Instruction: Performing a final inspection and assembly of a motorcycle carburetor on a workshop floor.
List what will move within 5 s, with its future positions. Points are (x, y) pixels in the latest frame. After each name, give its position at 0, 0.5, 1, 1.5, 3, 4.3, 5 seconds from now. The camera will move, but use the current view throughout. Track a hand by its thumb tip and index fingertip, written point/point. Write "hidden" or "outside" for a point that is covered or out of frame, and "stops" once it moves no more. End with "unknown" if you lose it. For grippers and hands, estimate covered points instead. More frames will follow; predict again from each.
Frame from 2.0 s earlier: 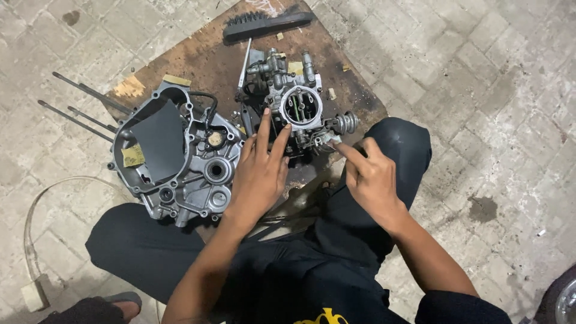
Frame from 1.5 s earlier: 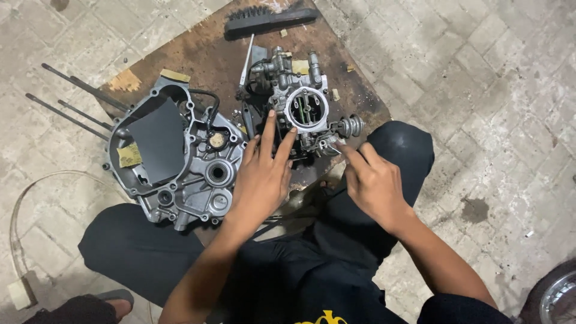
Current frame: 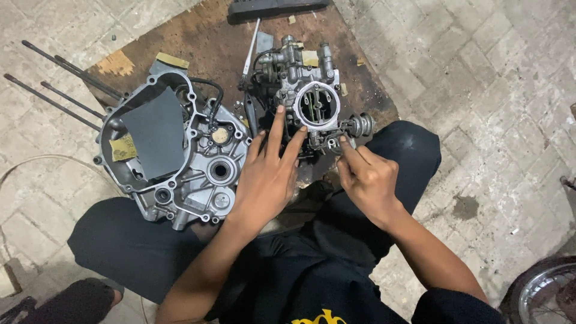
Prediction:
grey metal carburetor: (310, 102) (308, 102) (307, 103) (307, 105) (324, 112) (321, 116) (313, 114)
folded brown sandpaper piece: (346, 140) (343, 138) (343, 147) (343, 144) (371, 116) (344, 166) (335, 162)
left hand: (293, 158)/(304, 127) (292, 159)/(302, 125) (292, 159)/(302, 128) (292, 160)/(302, 128) (321, 160)/(290, 128) (336, 185)/(335, 123) (313, 165)/(334, 123)
right hand: (347, 151)/(339, 140) (347, 151)/(336, 135) (346, 163)/(337, 144) (344, 164)/(338, 148) (371, 122)/(372, 111) (356, 168)/(354, 168) (349, 158)/(337, 160)

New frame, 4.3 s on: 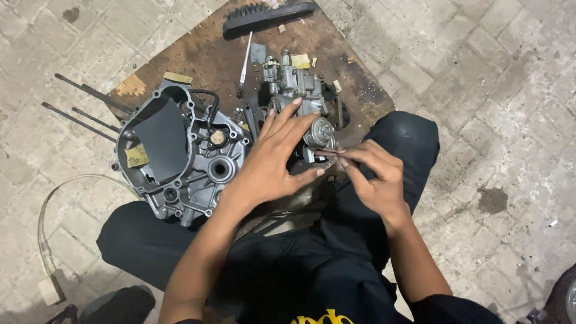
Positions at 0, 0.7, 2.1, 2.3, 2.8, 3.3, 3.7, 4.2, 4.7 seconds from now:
grey metal carburetor: (301, 108) (293, 106) (288, 107) stops
folded brown sandpaper piece: (329, 154) (320, 151) (332, 150) (332, 148) (330, 145) (333, 146) (327, 148) (318, 146) (332, 144)
left hand: (322, 173)/(316, 114) (297, 154)/(313, 113) (300, 150)/(309, 118) (305, 155)/(306, 117) (301, 156)/(303, 118) (302, 156)/(301, 116) (305, 150)/(309, 119) (302, 150)/(309, 119) (307, 149)/(312, 117)
right hand: (342, 155)/(339, 155) (333, 145)/(322, 149) (317, 154)/(332, 145) (319, 147)/(332, 146) (321, 146)/(326, 143) (320, 149)/(324, 145) (320, 150)/(326, 147) (320, 146)/(321, 143) (328, 151)/(328, 142)

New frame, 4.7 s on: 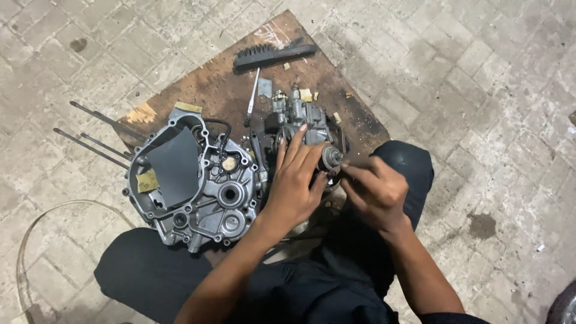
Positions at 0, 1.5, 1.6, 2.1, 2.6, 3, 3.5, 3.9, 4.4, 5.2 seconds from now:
folded brown sandpaper piece: (347, 168) (341, 169) (340, 167) (329, 175) (330, 173) (331, 171) stops
left hand: (325, 172)/(329, 144) (329, 180)/(321, 142) (327, 180)/(321, 143) (312, 183)/(318, 150) (312, 177)/(318, 150) (310, 176)/(319, 147) (312, 175)/(319, 148) (311, 175)/(317, 148) (312, 177)/(318, 147) (318, 175)/(316, 151)
right hand: (342, 175)/(343, 166) (341, 172)/(345, 154) (340, 168)/(340, 154) (333, 168)/(339, 161) (334, 166)/(339, 162) (337, 164)/(344, 165) (337, 158)/(347, 161) (340, 156)/(345, 160) (342, 164)/(350, 169) (337, 166)/(336, 155)

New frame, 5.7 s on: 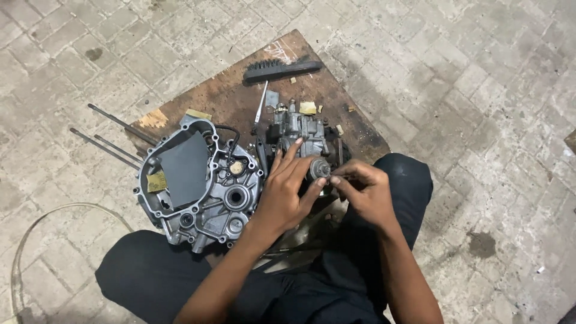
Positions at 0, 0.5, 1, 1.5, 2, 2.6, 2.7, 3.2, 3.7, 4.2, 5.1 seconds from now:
grey metal carburetor: (305, 143) (305, 144) (307, 144) (307, 144) (305, 144) (306, 145) (307, 146) (306, 145) (306, 148) (307, 149) (313, 155)
folded brown sandpaper piece: (338, 178) (337, 180) (338, 179) (340, 178) (339, 182) (342, 178) (339, 179) (336, 179) (334, 181) (338, 171) (348, 157)
left hand: (324, 180)/(319, 159) (325, 182)/(318, 160) (322, 185)/(320, 163) (322, 186)/(320, 164) (326, 187)/(320, 164) (329, 198)/(320, 159) (328, 198)/(320, 159) (329, 197)/(320, 158) (322, 198)/(316, 161) (327, 199)/(318, 164) (329, 182)/(318, 165)
right hand: (333, 178)/(333, 175) (328, 178)/(330, 179) (329, 178)/(330, 176) (328, 183)/(334, 178) (329, 182)/(334, 177) (336, 176)/(338, 175) (335, 179)/(337, 178) (332, 176)/(334, 177) (323, 179)/(328, 176) (336, 168)/(346, 178) (354, 161)/(351, 156)

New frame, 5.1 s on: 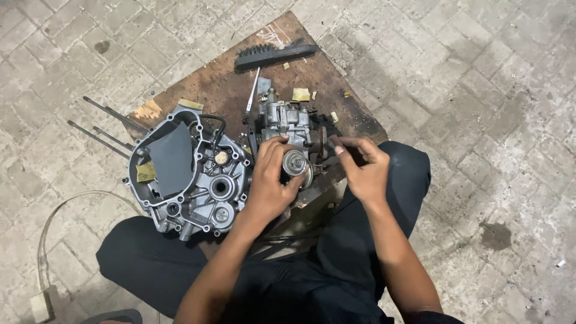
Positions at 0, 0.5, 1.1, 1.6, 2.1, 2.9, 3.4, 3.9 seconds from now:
grey metal carburetor: (292, 140) (291, 138) (288, 132) (288, 128) (287, 129) (286, 132) stops
folded brown sandpaper piece: (336, 142) (323, 147) (309, 141) (313, 142) (310, 134) (317, 126) (331, 136) (323, 146)
right hand: (341, 146)/(339, 141) (333, 147)/(332, 144) (311, 141)/(307, 136) (314, 145)/(313, 136) (312, 135)/(311, 131) (318, 129)/(323, 121) (327, 144)/(353, 134) (321, 154)/(321, 146)

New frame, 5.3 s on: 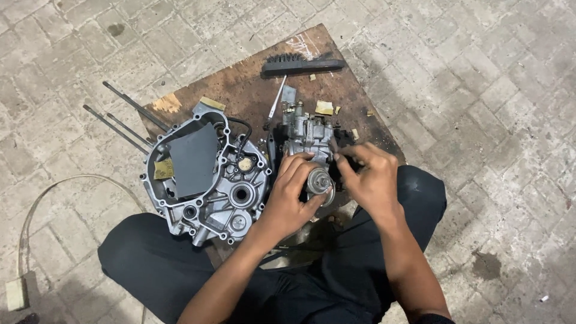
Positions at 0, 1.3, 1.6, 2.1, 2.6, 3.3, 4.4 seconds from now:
right hand: (341, 156)/(340, 154) (339, 159)/(335, 153) (338, 162)/(334, 157) (337, 161)/(332, 154) (337, 167)/(333, 160) (339, 164)/(335, 158) (341, 163)/(340, 162)

